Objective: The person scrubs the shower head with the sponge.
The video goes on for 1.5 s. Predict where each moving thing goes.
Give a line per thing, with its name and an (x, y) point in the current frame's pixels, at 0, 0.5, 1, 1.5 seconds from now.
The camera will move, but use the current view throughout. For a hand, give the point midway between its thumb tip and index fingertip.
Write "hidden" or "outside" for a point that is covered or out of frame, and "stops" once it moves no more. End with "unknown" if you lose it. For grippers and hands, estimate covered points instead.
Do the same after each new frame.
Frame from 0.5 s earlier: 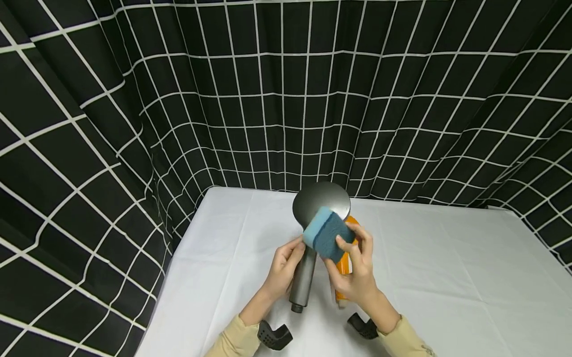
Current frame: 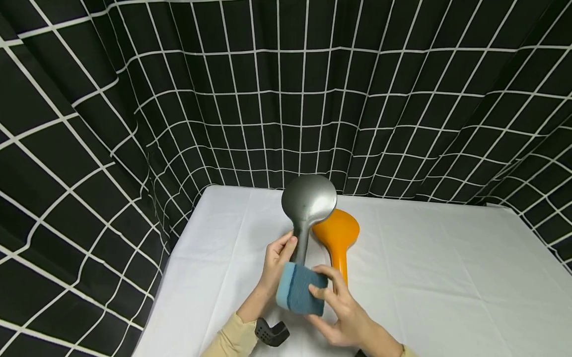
dark gray shower head: (306, 218) (289, 228) (287, 239) (287, 239)
blue sponge: (300, 290) (344, 253) (376, 256) (375, 265)
left hand: (305, 233) (292, 236) (291, 243) unknown
right hand: (312, 302) (351, 264) (382, 264) unknown

